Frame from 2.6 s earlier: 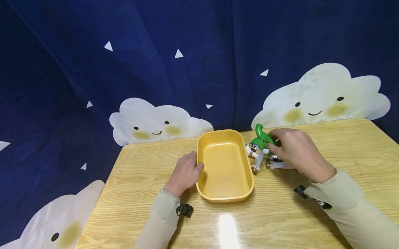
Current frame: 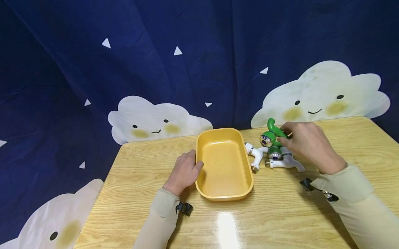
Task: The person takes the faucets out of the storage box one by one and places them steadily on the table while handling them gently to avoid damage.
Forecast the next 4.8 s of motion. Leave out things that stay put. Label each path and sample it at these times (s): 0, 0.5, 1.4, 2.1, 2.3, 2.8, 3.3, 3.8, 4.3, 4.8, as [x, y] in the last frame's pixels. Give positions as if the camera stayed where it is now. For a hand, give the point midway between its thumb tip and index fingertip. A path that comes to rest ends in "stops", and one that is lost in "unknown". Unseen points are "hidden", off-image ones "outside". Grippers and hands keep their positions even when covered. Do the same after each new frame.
green plastic faucet: [275, 132] [277, 132] [281, 133] [282, 133] [283, 133] [286, 133] [287, 134] [288, 134] [290, 134] [292, 135]
right hand: [281, 136] [283, 136] [287, 136] [289, 136] [289, 136] [292, 138] [294, 138] [295, 138] [297, 138] [299, 139]

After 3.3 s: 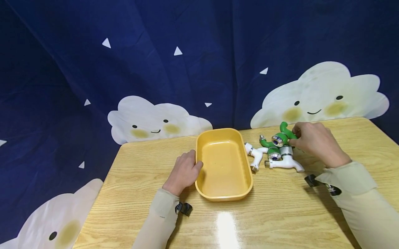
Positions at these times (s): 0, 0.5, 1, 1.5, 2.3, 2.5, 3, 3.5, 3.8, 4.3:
green plastic faucet: [287, 134] [288, 134] [290, 134] [292, 135] [294, 136] [295, 136] [297, 137] [299, 138] [300, 138] [303, 139]
right hand: [293, 139] [295, 138] [297, 138] [299, 139] [300, 141] [301, 142] [303, 142] [305, 142] [306, 143] [308, 144]

